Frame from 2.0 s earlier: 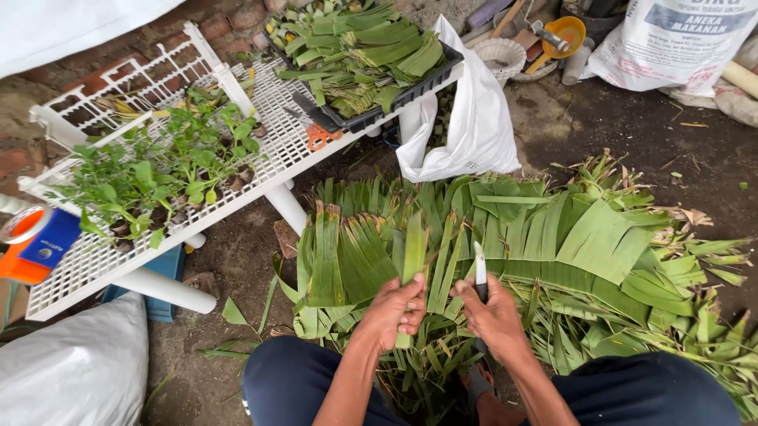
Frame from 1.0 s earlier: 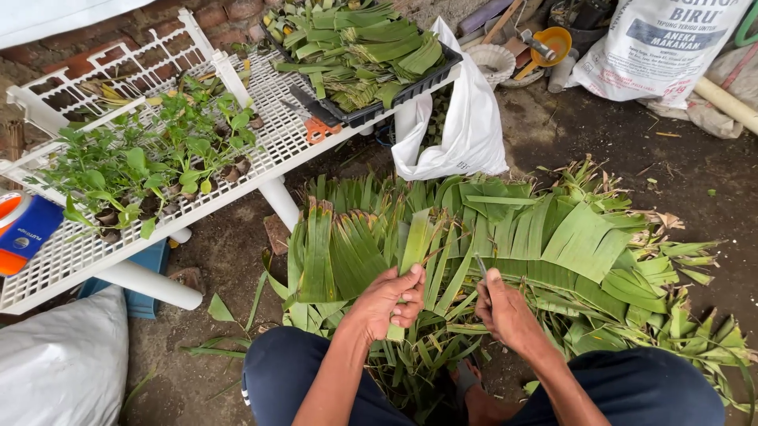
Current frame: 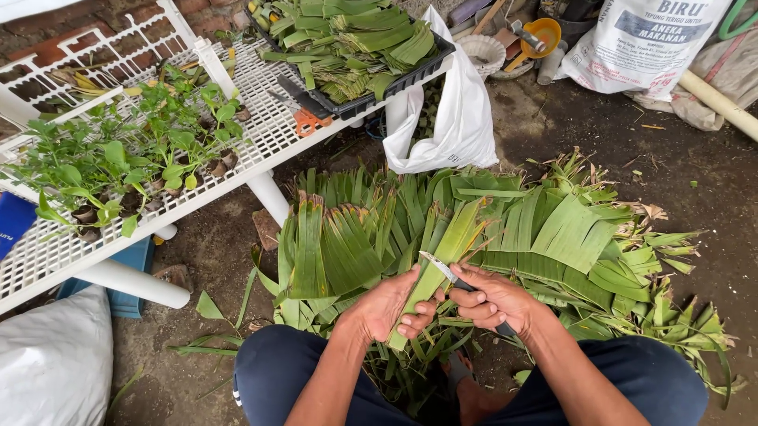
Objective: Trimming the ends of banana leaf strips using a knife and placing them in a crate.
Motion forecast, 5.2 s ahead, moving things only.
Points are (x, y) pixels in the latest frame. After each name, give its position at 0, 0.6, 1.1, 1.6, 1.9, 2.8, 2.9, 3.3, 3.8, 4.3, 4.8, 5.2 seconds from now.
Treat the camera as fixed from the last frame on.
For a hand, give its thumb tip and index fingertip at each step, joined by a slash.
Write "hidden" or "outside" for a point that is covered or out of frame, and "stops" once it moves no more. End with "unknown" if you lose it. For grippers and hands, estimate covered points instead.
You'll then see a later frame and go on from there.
black-handled knife: (456, 280) (485, 261) (462, 259) (480, 302) (469, 291) (479, 208) (477, 203) (468, 194) (471, 196) (471, 201) stops
bundle of banana leaf strips: (439, 266) (432, 263) (437, 271) (431, 273) (449, 286) (475, 186) (473, 178) (464, 171) (473, 173) (469, 179) stops
left hand: (419, 262)/(443, 287) (420, 265)/(439, 285) (427, 272)/(442, 290) (423, 265)/(444, 290) (438, 277)/(454, 309) (455, 208)/(465, 221) (453, 201)/(463, 218) (445, 189)/(457, 205) (451, 189)/(458, 202) (452, 195)/(462, 210) stops
right hand: (460, 272)/(441, 272) (459, 260)/(459, 269) (430, 262)/(460, 249) (482, 297)/(447, 288) (475, 288)/(449, 285) (483, 200)/(487, 203) (482, 195)/(487, 197) (471, 188)/(474, 188) (474, 190)/(477, 196) (475, 198)/(479, 198) stops

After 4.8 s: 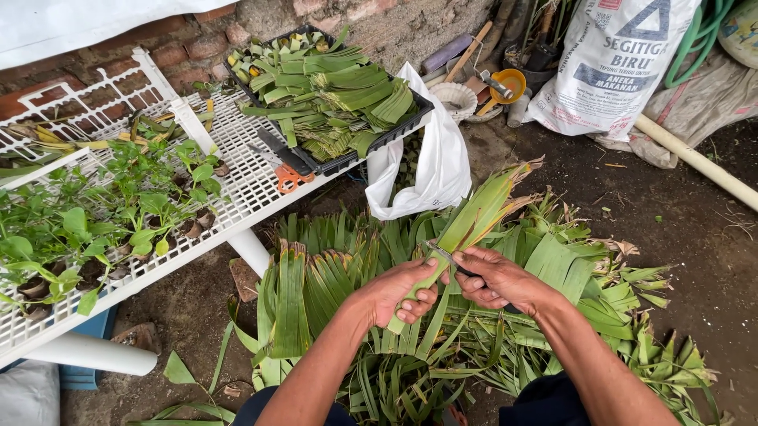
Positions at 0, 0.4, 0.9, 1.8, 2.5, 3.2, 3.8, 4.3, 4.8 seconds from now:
black-handled knife: (456, 264) (456, 264) (454, 262) hidden (453, 282) (445, 301) (447, 325) (455, 287) (433, 320)
bundle of banana leaf strips: (456, 243) (458, 242) (455, 241) (421, 308) (412, 317) (416, 347) (392, 369) (408, 379) (421, 358)
left hand: (437, 261)/(445, 272) (438, 262)/(447, 270) (425, 238)/(449, 277) (437, 264)/(442, 278) (435, 295)/(438, 293) (437, 331)/(431, 328) (421, 361)/(406, 364) (428, 367)/(416, 353) (417, 297)/(417, 313)
right hand: (457, 258)/(468, 268) (458, 259)/(468, 266) (458, 258)/(457, 269) (450, 280)/(427, 253) (457, 293)/(439, 253) (462, 313)/(457, 321) (457, 336)/(459, 347) (467, 302)/(470, 312) (411, 331)/(409, 340)

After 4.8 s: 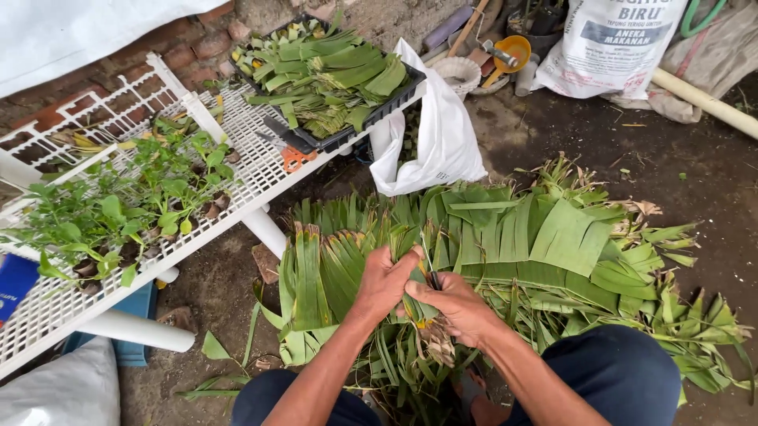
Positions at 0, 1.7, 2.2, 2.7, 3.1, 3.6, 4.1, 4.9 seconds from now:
black-handled knife: (434, 275) hidden (512, 265) (446, 304) (474, 305) (483, 307) (481, 309) (467, 312)
bundle of banana leaf strips: (424, 310) hidden (485, 260) (422, 311) (438, 324) (422, 279) (413, 274) (408, 273)
short stack of cut banana leaf pieces: (403, 251) (345, 52) hidden hidden hidden hidden hidden hidden
left hand: (417, 255)/(418, 270) (374, 53)/(353, 61) (405, 200)/(421, 205) (423, 299)/(429, 289) (432, 306)/(442, 299) (381, 276)/(429, 262) (424, 286)/(441, 281) (418, 281)/(430, 271)

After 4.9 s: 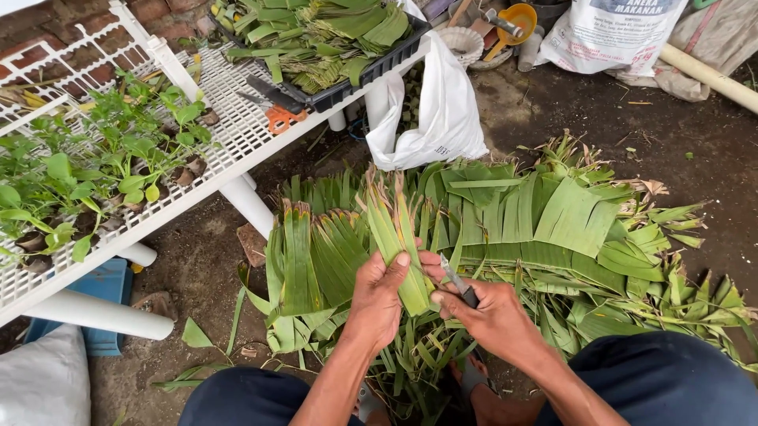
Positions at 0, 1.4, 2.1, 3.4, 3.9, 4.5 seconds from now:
black-handled knife: (464, 290) (467, 290) (607, 245) (495, 281) (463, 295) (449, 303)
bundle of banana leaf strips: (398, 246) (400, 242) (382, 238) (395, 260) (391, 264) (372, 247)
left hand: (408, 255)/(423, 245) (411, 253)/(432, 240) (397, 250)/(405, 258) (403, 248)/(421, 266) (389, 237)/(409, 240) (375, 234)/(389, 234)
right hand: (436, 302)/(427, 295) (429, 305)/(431, 304) (561, 229)/(540, 223) (459, 279)/(445, 267) (423, 305)/(420, 309) (414, 310)/(402, 302)

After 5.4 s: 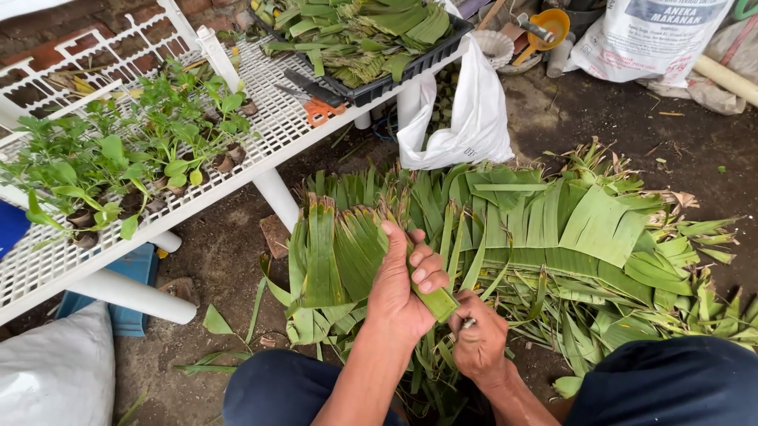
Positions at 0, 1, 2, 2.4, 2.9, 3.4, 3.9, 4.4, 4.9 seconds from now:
black-handled knife: (467, 323) (482, 307) (481, 340) (498, 304) (475, 320) (538, 262) (553, 235) (510, 295) (505, 291)
bundle of banana leaf strips: (417, 270) (406, 236) (455, 231) (441, 230) (428, 231) (454, 240) (472, 263) (483, 267) (485, 275)
left hand: (386, 224)/(416, 239) (425, 235)/(436, 248) (470, 257)/(462, 255) (455, 246)/(459, 243) (441, 246)/(453, 237) (462, 255)/(468, 223) (474, 285)/(492, 281) (481, 282)/(490, 291) (483, 289)/(492, 302)
right hand: (469, 337)/(456, 335) (447, 305)/(443, 304) (480, 305)/(469, 307) (470, 300)/(465, 307) (445, 315)/(440, 316) (494, 267)/(490, 259) (517, 239)/(516, 250) (521, 296)/(490, 279) (514, 291)/(521, 301)

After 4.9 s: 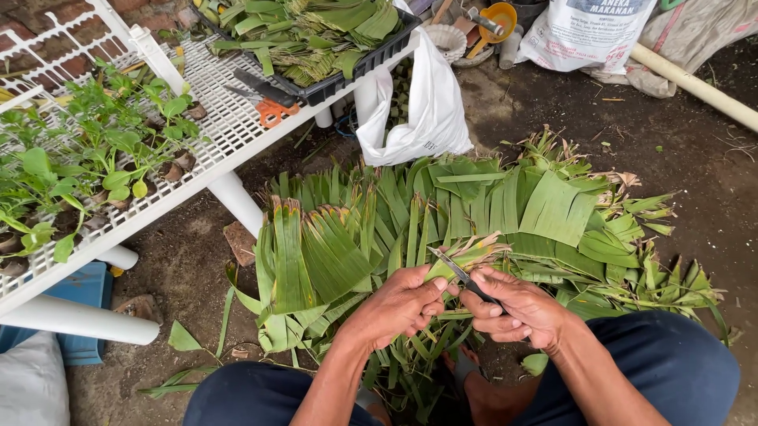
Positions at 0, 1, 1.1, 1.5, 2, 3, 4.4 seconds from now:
black-handled knife: (469, 282) (440, 266) (445, 270) (656, 220) (502, 287) (550, 236) (486, 287)
bundle of banana leaf strips: (448, 267) (451, 294) (451, 295) (452, 358) (423, 290) (419, 300) (432, 310)
left hand: (447, 282)/(456, 293) (462, 278)/(453, 298) (470, 288)/(466, 304) (458, 368)/(454, 388) (435, 289)/(454, 292) (427, 287)/(428, 307) (430, 279)/(455, 282)
right hand: (477, 281)/(484, 290) (487, 294)/(448, 258) (490, 299)/(456, 263) (665, 241)/(681, 189) (528, 304)/(501, 253) (557, 254)/(557, 202) (446, 303)/(454, 307)

